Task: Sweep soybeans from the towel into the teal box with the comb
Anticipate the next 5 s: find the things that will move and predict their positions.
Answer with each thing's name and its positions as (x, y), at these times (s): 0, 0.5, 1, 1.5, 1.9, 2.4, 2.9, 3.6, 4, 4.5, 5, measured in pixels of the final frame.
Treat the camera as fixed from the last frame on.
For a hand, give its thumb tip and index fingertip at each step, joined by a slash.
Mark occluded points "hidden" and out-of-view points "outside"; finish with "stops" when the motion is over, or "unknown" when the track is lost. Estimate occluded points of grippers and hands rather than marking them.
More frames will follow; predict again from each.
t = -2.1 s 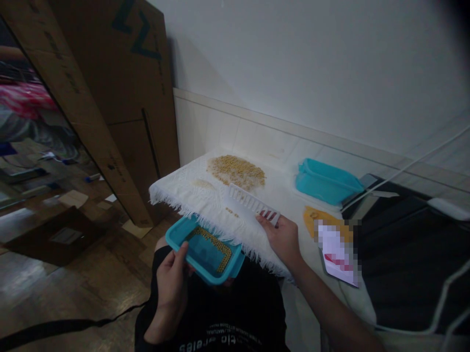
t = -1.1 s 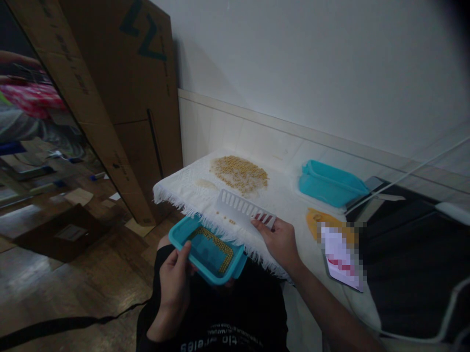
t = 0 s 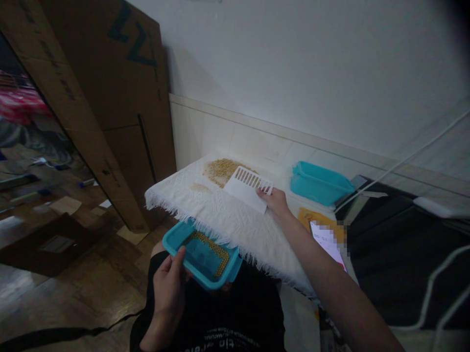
white plastic comb: (248, 188) (230, 180) (241, 176) (249, 175) (244, 177) (262, 181) (253, 181) (242, 184) (243, 185) (241, 190) (250, 192)
right hand: (255, 190)/(257, 190) (239, 181)/(242, 181) (247, 175)/(250, 176) (255, 174)/(258, 176) (250, 179)/(252, 181) (269, 184)/(270, 188) (260, 185)/(261, 188) (249, 190)/(251, 192) (250, 190)/(252, 192) (249, 194)/(250, 195) (258, 195)/(260, 198)

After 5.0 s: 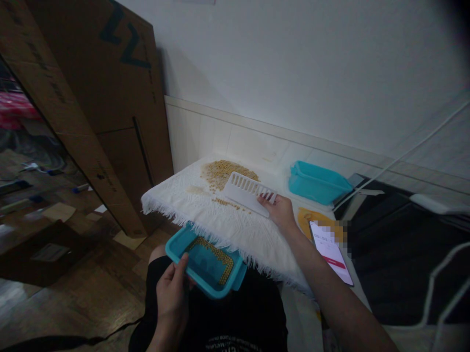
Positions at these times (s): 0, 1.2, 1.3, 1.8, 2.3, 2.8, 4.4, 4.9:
white plastic comb: (249, 194) (262, 216) (262, 216) (255, 215) (247, 219) (254, 209) (253, 213) (249, 215)
right hand: (258, 197)/(259, 199) (270, 225)/(270, 228) (270, 226)/(270, 229) (262, 224)/(261, 227) (256, 226)/(255, 230) (263, 218)/(262, 220) (262, 220)/(263, 223) (255, 220)/(256, 223)

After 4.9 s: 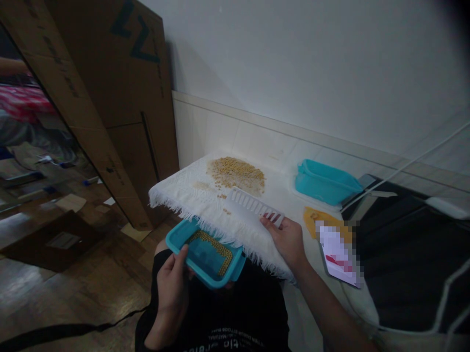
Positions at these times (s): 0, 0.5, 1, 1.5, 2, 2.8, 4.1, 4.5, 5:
white plastic comb: (254, 211) (255, 205) (256, 205) (255, 207) (253, 208) (256, 200) (237, 215) (252, 199) (250, 203)
right hand: (261, 216)/(261, 220) (265, 213)/(265, 215) (264, 209)/(265, 211) (263, 213)/(264, 215) (260, 214)/(261, 216) (264, 206)/(266, 210) (250, 219)/(250, 219) (259, 203)/(260, 206) (257, 208)/(258, 211)

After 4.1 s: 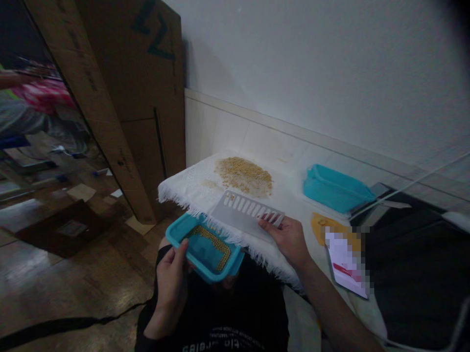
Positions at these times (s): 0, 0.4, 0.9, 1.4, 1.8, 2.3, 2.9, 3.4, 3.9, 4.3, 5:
white plastic comb: (246, 215) (261, 200) (259, 203) (251, 205) (256, 197) (253, 197) (254, 202) (246, 208) (253, 188) (249, 189) (247, 192)
right hand: (259, 219)/(258, 220) (268, 205)/(268, 208) (266, 209)/(266, 213) (258, 212)/(258, 215) (263, 204)/(264, 207) (262, 202)/(262, 205) (262, 208)/(263, 211) (256, 214)/(255, 218) (261, 193)/(262, 196) (257, 194)/(258, 197) (255, 197)/(256, 200)

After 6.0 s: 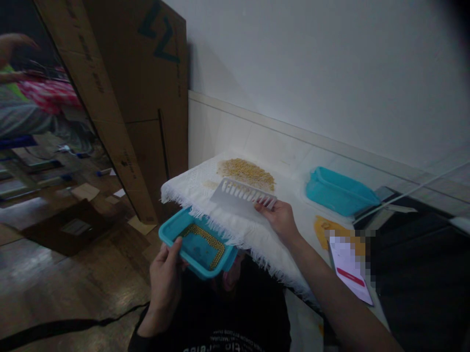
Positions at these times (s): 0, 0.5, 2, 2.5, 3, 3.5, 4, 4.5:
white plastic comb: (242, 198) (238, 181) (288, 195) (281, 194) (273, 191) (266, 191) stops
teal plastic box with side flaps: (198, 242) (199, 243) hidden (214, 251) stops
right hand: (253, 203)/(254, 205) (243, 185)/(244, 188) (290, 197)/(290, 200) (283, 198)/(282, 202) (277, 198)/(276, 204) (273, 199)/(272, 206) stops

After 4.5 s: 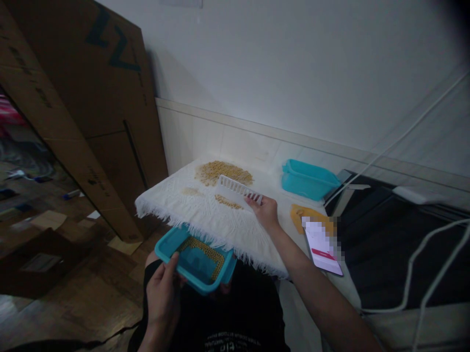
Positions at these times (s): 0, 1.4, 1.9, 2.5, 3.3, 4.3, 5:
white plastic comb: (240, 191) (262, 216) (254, 222) (263, 211) (261, 214) (257, 218) (245, 231)
right hand: (247, 197)/(249, 204) (271, 225)/(271, 227) (264, 229)/(262, 230) (270, 219)/(270, 221) (268, 219)/(268, 220) (265, 223)/(265, 224) (255, 239)/(252, 238)

